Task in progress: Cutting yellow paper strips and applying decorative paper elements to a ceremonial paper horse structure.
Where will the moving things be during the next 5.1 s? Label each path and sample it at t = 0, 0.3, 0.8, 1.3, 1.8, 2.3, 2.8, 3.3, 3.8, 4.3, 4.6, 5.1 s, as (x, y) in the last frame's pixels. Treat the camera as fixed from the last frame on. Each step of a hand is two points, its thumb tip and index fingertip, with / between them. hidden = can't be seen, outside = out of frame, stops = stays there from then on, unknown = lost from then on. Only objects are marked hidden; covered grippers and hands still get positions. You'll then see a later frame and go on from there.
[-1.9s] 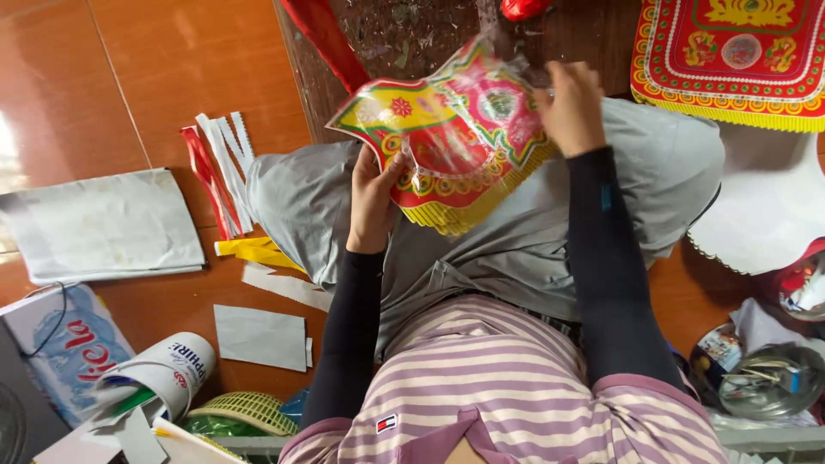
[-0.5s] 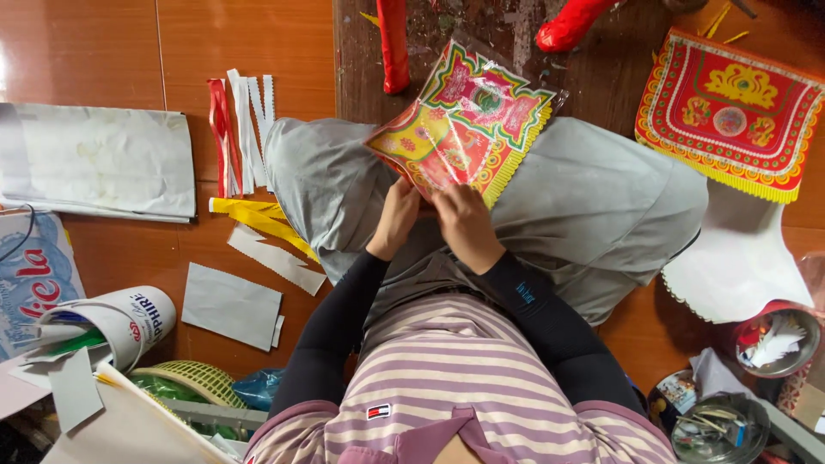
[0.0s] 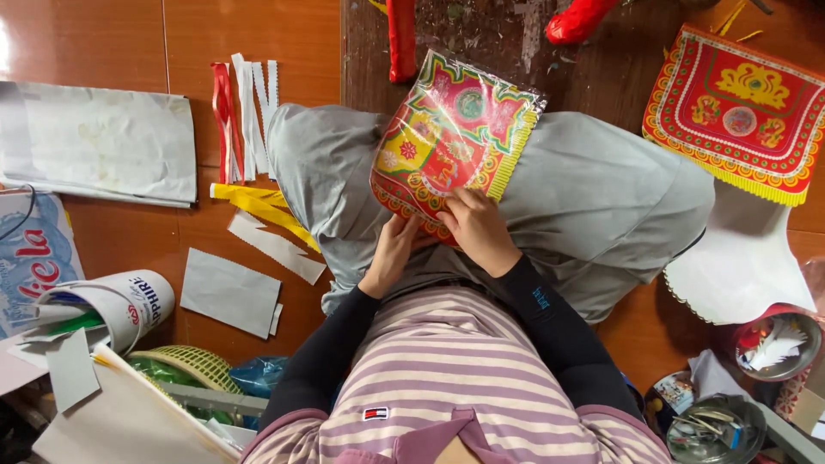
clear plastic packet of decorative papers: (454, 144) (460, 143) (469, 149) (471, 147) (474, 148) (469, 143) (467, 157) (474, 159) (464, 169) stops
left hand: (414, 213)/(426, 206) (438, 216)/(445, 215) (478, 142)/(458, 102) (476, 137)/(443, 93) (463, 125)/(432, 91) (440, 106)/(442, 110) (452, 159)/(444, 156) (441, 204)/(432, 187) (433, 216)/(424, 184) (430, 218)/(426, 194) (423, 203)/(426, 195) (418, 203)/(428, 197)
right hand: (442, 215)/(446, 203) (462, 216)/(453, 199) (458, 214)/(451, 202) (464, 210)/(457, 200) (468, 208)/(460, 197) (466, 212)/(458, 197) (469, 211)/(465, 200) (452, 347)/(437, 343) (452, 292)/(458, 291) (463, 258)/(456, 250) (460, 254)/(457, 245) (460, 258)/(463, 250)

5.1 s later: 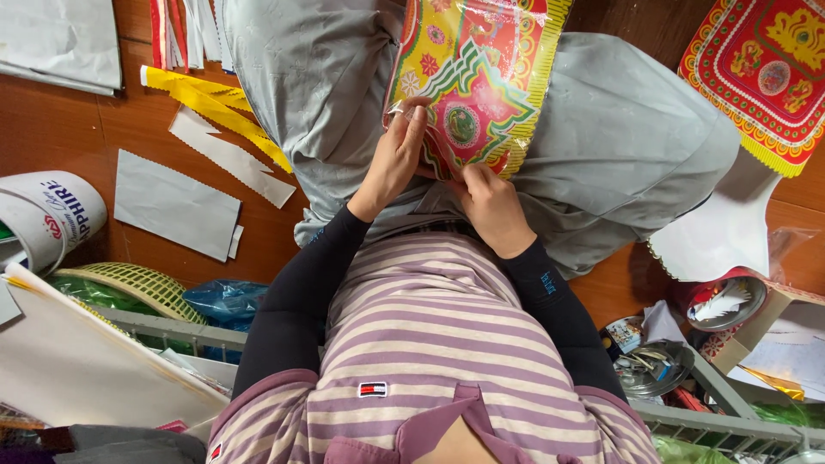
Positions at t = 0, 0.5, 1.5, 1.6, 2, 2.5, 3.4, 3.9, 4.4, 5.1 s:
clear plastic packet of decorative papers: (477, 80) (475, 83) (473, 85) (472, 83) (476, 56) (498, 62) (495, 81) (488, 84) (490, 62) (451, 157)
white-backed decorative paper cutout: hidden hidden hidden hidden (468, 138) (508, 192) (626, 308) (640, 359) stops
left hand: (419, 111)/(429, 103) (412, 109)/(427, 105) (411, 110)/(425, 103) (419, 116)/(425, 101) (435, 152)/(425, 90) (438, 133)/(422, 77) (410, 156)/(412, 168) (422, 103)/(412, 50) (418, 134)/(421, 102) (335, 48)/(358, 57)
right hand: (458, 186)/(463, 177) (462, 192)/(438, 169) (461, 189)/(447, 172) (460, 186)/(454, 173) (453, 166)/(469, 168) (466, 208)/(475, 210) (663, 304)/(658, 306) (674, 223)/(695, 210) (495, 153)/(508, 100) (488, 210)/(484, 198)

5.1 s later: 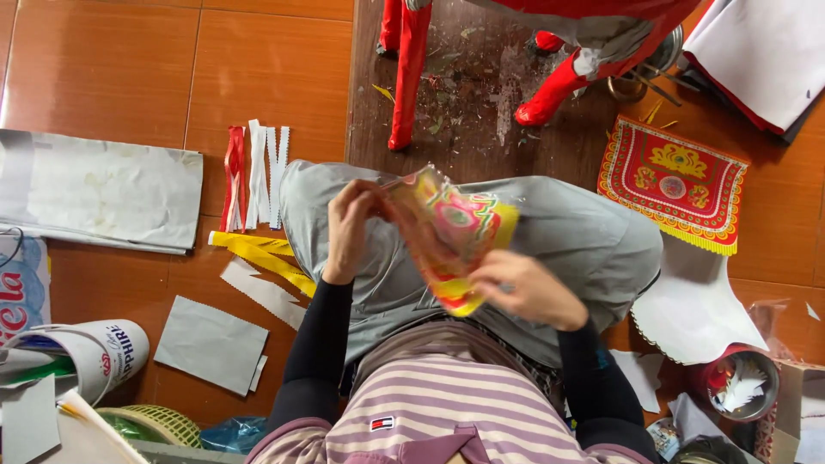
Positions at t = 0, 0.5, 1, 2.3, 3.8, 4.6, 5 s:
clear plastic packet of decorative papers: (445, 235) (420, 210) (415, 193) (397, 192) (459, 145) (452, 149) (448, 110)
red paper horse: (567, 19) (567, 19) outside outside outside outside outside
left hand: (368, 192)/(382, 196) (351, 215)/(337, 201) (352, 200)/(348, 199) (362, 165)/(371, 147) (412, 207)/(400, 197) (379, 137)/(369, 129) (379, 17)/outside
right hand: (483, 279)/(479, 273) (415, 90)/(422, 38) outside (490, 130)/(474, 135) (527, 188)/(548, 183) (524, 134)/(542, 137) (497, 14)/outside

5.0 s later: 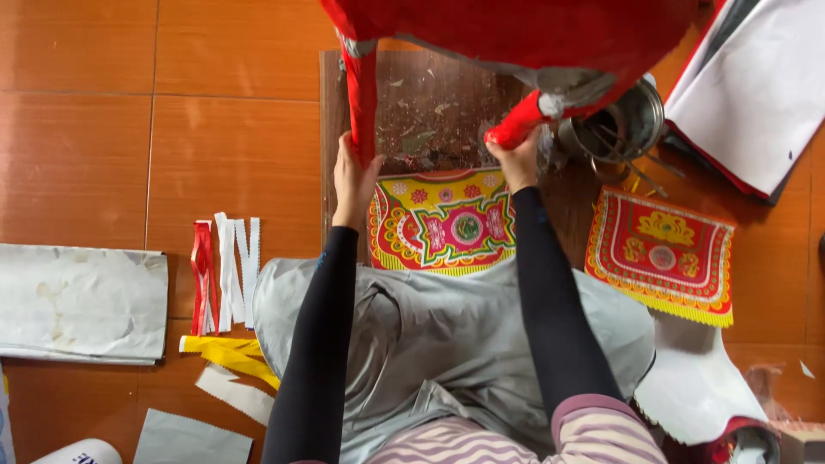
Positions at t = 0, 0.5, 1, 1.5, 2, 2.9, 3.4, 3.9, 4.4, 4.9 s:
red paper horse: (522, 32) (508, 57) (518, 63) (510, 97) (513, 99) (462, 66) (494, 92) (509, 78) outside outside
long wooden glue brush: (651, 157) (651, 157) (651, 157) (651, 157) (651, 157) hidden hidden hidden (642, 139) (611, 154)
left hand: (377, 157)/(352, 131) (371, 156)/(362, 145) (378, 171)/(363, 159) (381, 183)/(370, 167) (386, 186)/(361, 157) (399, 90)/(386, 69) (408, 101)/(395, 100) (388, 132)/(364, 106) (364, 232)/(360, 223) (372, 225)/(370, 219)
right hand: (486, 143)/(519, 112) (504, 169)/(521, 153) (499, 166)/(518, 150) (495, 177)/(514, 166) (498, 180)/(525, 162) unknown

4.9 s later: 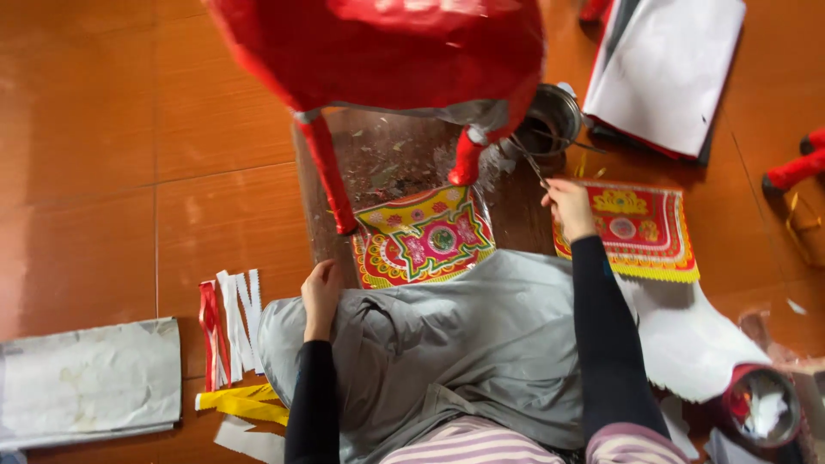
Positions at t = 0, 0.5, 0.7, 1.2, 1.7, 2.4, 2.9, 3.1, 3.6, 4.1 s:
red paper horse: (387, 52) (414, 74) (400, 65) (384, 66) (403, 82) (394, 77) (383, 81) (384, 84) (378, 83) (370, 86)
long wooden glue brush: (528, 157) (471, 78) (359, 56) (298, 68) (358, 131) (370, 154) (524, 148) (541, 142) (325, 162) (508, 158)
left hand: (333, 266)/(332, 260) (366, 255)/(356, 243) (365, 256)/(355, 240) stops
right hand: (551, 188)/(544, 180) (513, 182)/(504, 162) (402, 134)/(386, 105) (348, 128)/(335, 95) (401, 207)/(395, 206) (402, 220)/(389, 214) (503, 208)/(503, 204) (509, 202)/(510, 200) (344, 224)/(346, 216) (485, 218)/(483, 215)

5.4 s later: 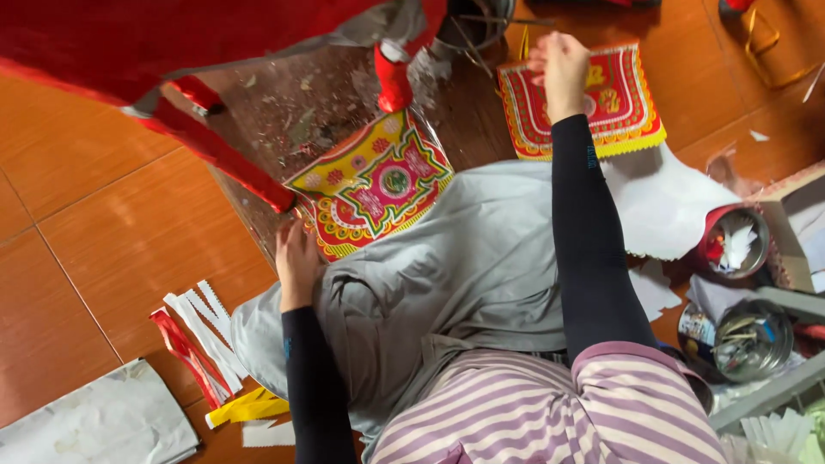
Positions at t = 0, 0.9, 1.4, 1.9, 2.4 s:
left hand: (315, 231)/(306, 217) (432, 281)/(432, 268) stops
right hand: (544, 39)/(535, 42) (513, 144)/(529, 134) (522, 149)/(539, 141) (530, 151)/(545, 139) (534, 155)/(554, 125)

